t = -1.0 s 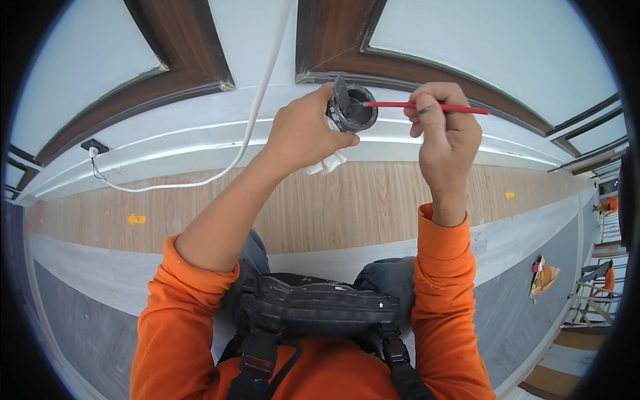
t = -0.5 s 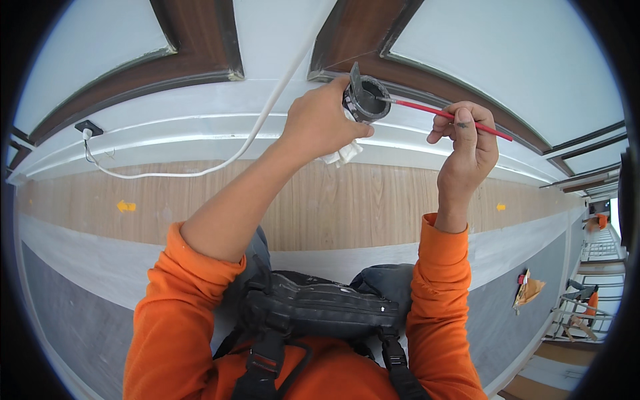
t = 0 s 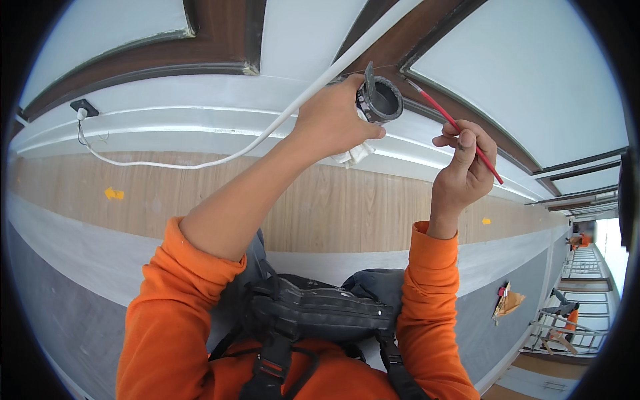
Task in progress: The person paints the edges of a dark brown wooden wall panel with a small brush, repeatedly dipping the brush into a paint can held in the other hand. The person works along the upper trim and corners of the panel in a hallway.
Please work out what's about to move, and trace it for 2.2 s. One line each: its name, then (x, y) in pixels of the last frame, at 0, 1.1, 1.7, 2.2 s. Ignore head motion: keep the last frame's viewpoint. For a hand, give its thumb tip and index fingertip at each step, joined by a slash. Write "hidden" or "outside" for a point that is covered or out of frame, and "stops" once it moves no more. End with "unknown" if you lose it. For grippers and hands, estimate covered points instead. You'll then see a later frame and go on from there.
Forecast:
crumpled white rag: (354, 153) (348, 160) (348, 161) (339, 161)
left hand: (379, 135)/(358, 92) (377, 143)/(356, 91) (372, 145)/(355, 99) (366, 146)/(350, 99)
right hand: (467, 132)/(461, 123) (436, 124)/(440, 117) (440, 128)/(442, 123) (458, 127)/(457, 124)

